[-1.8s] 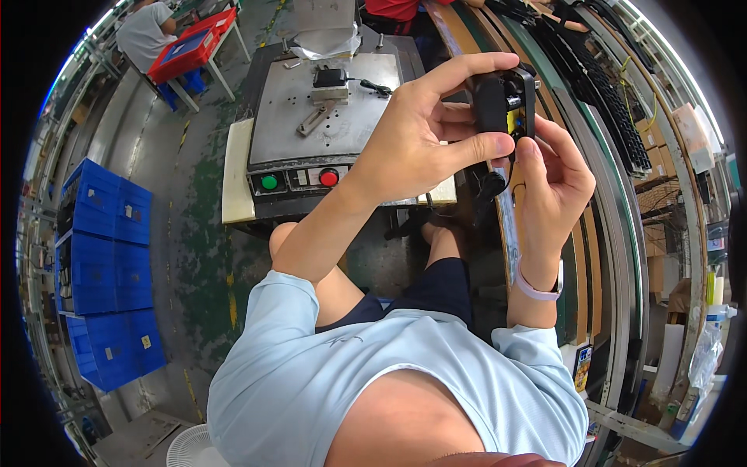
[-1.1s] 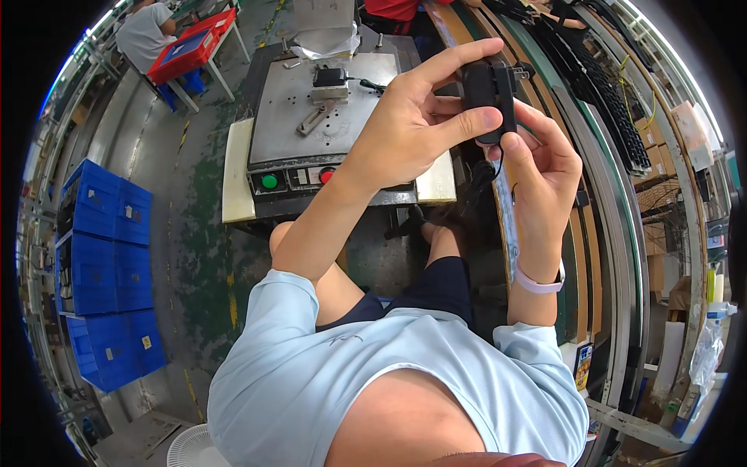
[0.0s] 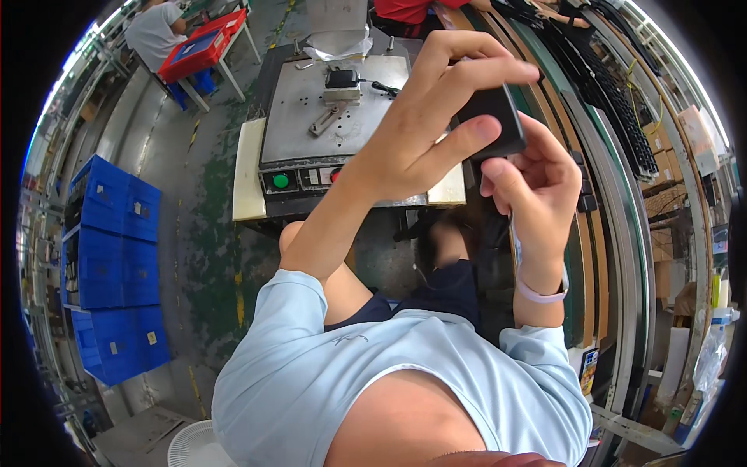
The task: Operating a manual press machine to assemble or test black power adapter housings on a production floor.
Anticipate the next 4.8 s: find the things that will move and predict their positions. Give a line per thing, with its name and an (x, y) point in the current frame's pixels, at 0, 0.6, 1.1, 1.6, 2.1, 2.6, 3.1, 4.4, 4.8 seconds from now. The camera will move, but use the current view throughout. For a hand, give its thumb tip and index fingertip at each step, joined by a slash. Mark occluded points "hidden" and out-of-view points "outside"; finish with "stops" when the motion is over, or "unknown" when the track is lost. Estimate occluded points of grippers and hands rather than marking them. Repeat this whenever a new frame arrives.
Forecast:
black power adapter with cord: (342, 78) (342, 78) (342, 78) (342, 78) (342, 78) (331, 76) (254, 182) hidden hidden
black power adapter with cord: (493, 120) (508, 157) (524, 192) (508, 207) (503, 96) (399, 53) (336, 79) stops
black power adapter with cord: (588, 201) (588, 201) (588, 201) (588, 201) (588, 201) (588, 201) (588, 201) (588, 201) (636, 186)
left hand: (496, 134)/(522, 79) (492, 179)/(535, 126) (496, 197)/(531, 157) (498, 210)/(506, 173) (326, 88)/(314, 80) (325, 83)/(316, 60) (269, 184)/(258, 169) (282, 171)/(285, 163) (322, 95)/(310, 79)
right hand: (485, 171)/(507, 118) (531, 180)/(547, 165) (537, 199)/(547, 197) (517, 212)/(516, 174) (505, 106)/(495, 104) (404, 63)/(405, 58) (362, 106)/(338, 75) (612, 215)/(628, 225) (622, 189)/(643, 170)

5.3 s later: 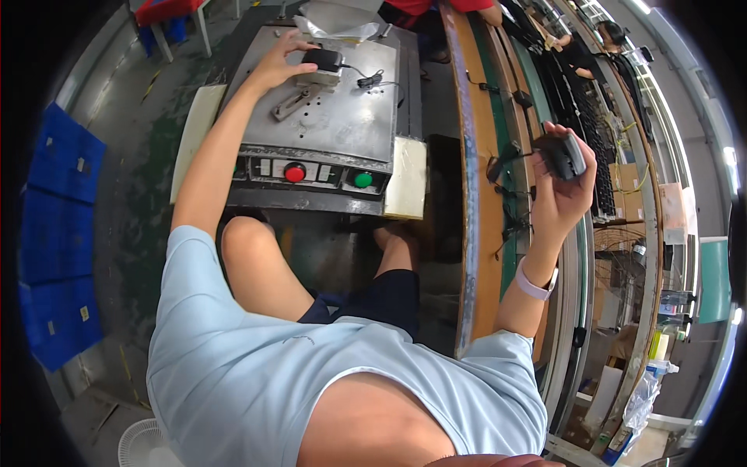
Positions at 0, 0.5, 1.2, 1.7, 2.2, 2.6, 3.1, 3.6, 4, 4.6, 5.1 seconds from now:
black power adapter with cord: (322, 60) (322, 60) (322, 60) (322, 60) (327, 55) (166, 133) (228, 168) (567, 154) hidden hidden hidden
black power adapter with cord: (561, 155) (428, 197) (412, 238) (473, 182) (452, 91) (319, 57) (324, 64) (324, 64) (324, 64) (324, 64) (308, 58)
black power adapter with cord: (542, 226) (542, 226) (542, 226) (542, 226) (542, 226) (542, 226) (542, 226) (542, 226) (542, 226) (637, 272) (490, 107)
left hand: (306, 69)/(299, 39) (418, 201)/(430, 149) (415, 246)/(426, 196) (315, 82)/(307, 69) (314, 64)/(316, 39) (163, 127)/(166, 99) (240, 174)/(239, 151) (272, 163)/(283, 133) (203, 177)/(212, 171) (255, 105)/(256, 94) (293, 61)/(296, 34)
right hand: (536, 158)/(567, 135) (418, 201)/(448, 153) (408, 236)/(440, 197) (463, 184)/(463, 159) (447, 96)/(445, 88) (324, 75)/(323, 46) (361, 184)/(350, 130) (556, 181)/(570, 166) (564, 248)/(572, 257) (624, 258)/(649, 265) (485, 123)/(492, 92)

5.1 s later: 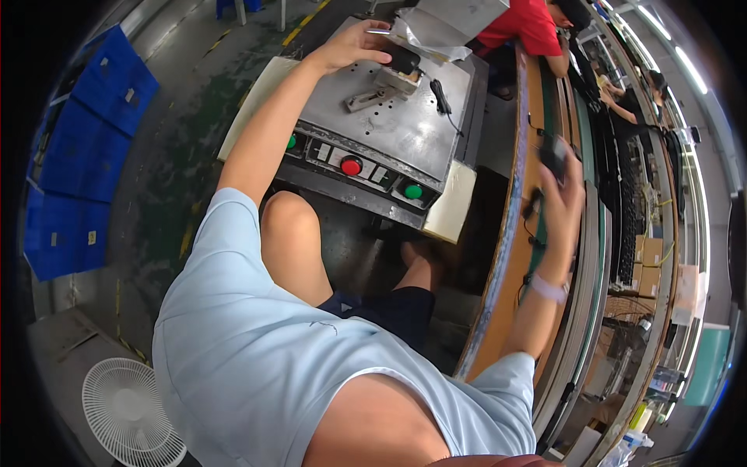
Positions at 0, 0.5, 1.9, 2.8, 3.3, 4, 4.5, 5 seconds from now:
black power adapter with cord: (399, 60) (267, 134) hidden hidden hidden hidden hidden hidden
black power adapter with cord: (553, 158) (414, 63) (404, 68) (380, 54) (287, 149) (389, 110) (604, 329) hidden
black power adapter with cord: (567, 267) (567, 267) (563, 247) (468, 83) (404, 67) stops
left hand: (381, 58)/(389, 33) (277, 146)/(275, 119) (324, 130)/(331, 121) (362, 55)/(371, 27) (296, 154)/(293, 132) (387, 117)/(392, 85) (293, 171)/(301, 152) (367, 83)/(365, 67)
right hand: (543, 171)/(557, 144) (408, 89)/(406, 52) (556, 255)/(570, 265) (460, 94)/(469, 77) (411, 80)/(405, 52) (374, 164)/(386, 118) (596, 310)/(603, 314) (564, 239)/(579, 247)

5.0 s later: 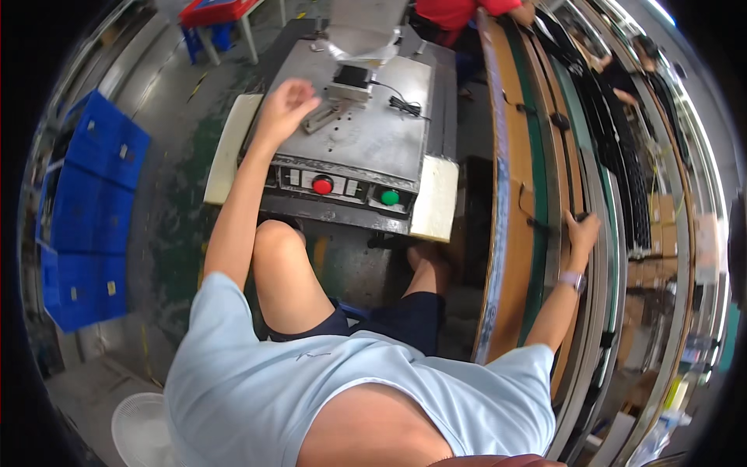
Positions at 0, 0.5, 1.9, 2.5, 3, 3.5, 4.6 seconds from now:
black power adapter with cord: (353, 77) (350, 69) (631, 231) hidden hidden hidden hidden
black power adapter with cord: (582, 219) (469, 89) (351, 77) stops
black power adapter with cord: (559, 121) (559, 121) (559, 121) (556, 118) (587, 163) (551, 283) (513, 283)
left hand: (315, 104)/(310, 88) (331, 78)/(331, 47) (292, 212)/(289, 185) (300, 204)/(301, 189) (429, 184)/(447, 168) (539, 307)/(577, 272) (515, 320)/(556, 270)
right hand: (567, 209)/(585, 214) (466, 103)/(472, 74) (618, 234)/(627, 231) (544, 116)/(560, 112) (567, 173)/(589, 155) (516, 281)/(573, 246) (488, 301)/(558, 258)

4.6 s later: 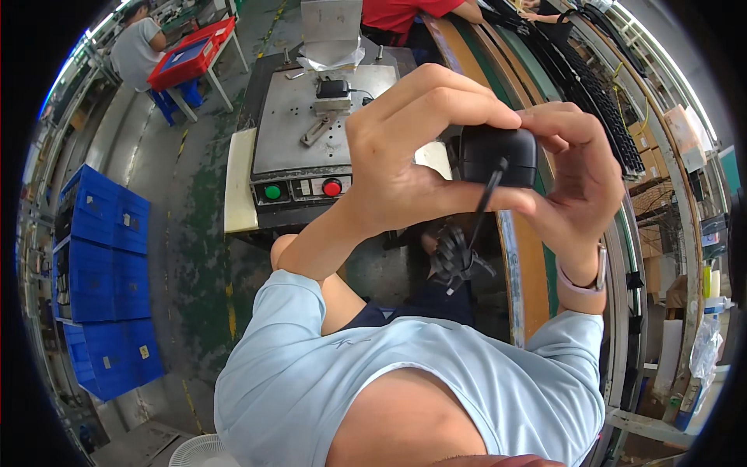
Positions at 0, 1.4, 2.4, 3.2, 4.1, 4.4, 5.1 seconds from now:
black power adapter with cord: (333, 89) (333, 89) (331, 82) (272, 198) (625, 255) hidden hidden
black power adapter with cord: (498, 156) (409, 176) (401, 77) (334, 90) stops
left hand: (517, 196)/(518, 132) (402, 152)/(397, 144) (313, 86)/(304, 67) (287, 204)/(280, 188) (274, 253)/(267, 238) (326, 274)/(315, 249) (364, 263)/(357, 243)
right hand: (492, 189)/(523, 136) (426, 183)/(410, 169) (407, 77)/(403, 82) (407, 192)/(380, 146) (617, 249)/(625, 255) (594, 225)/(600, 216) (343, 98)/(352, 87)

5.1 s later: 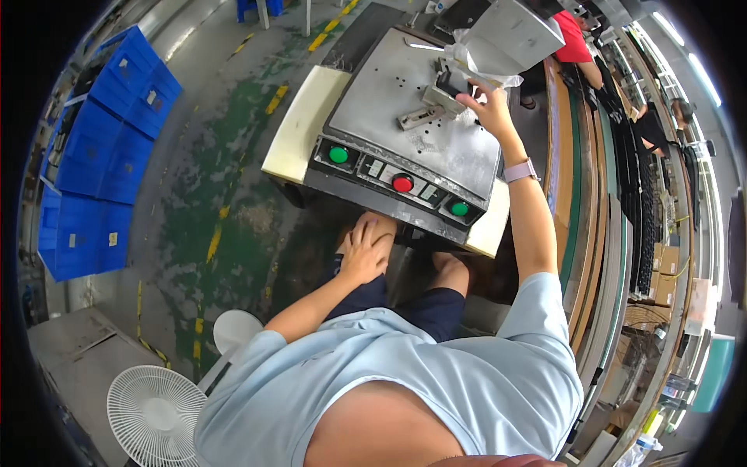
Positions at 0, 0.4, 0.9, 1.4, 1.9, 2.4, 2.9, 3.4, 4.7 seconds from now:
black power adapter with cord: (454, 84) (635, 179) (595, 367) hidden hidden hidden hidden hidden hidden
left hand: (384, 257)/(387, 236) (380, 255)/(387, 233) (381, 252)/(392, 231) (398, 252)/(404, 232) (400, 250)/(404, 231) (380, 245)/(387, 223) (377, 243)/(386, 222) (367, 236)/(374, 215) (374, 240)/(384, 218)
right hand: (458, 98)/(469, 92) (634, 185)/(629, 184) (589, 364)/(592, 375) (572, 376)/(595, 381) (571, 372)/(594, 379) (540, 297)/(555, 278) (516, 294)/(520, 288) (495, 319)/(507, 305) (496, 323)/(504, 311)

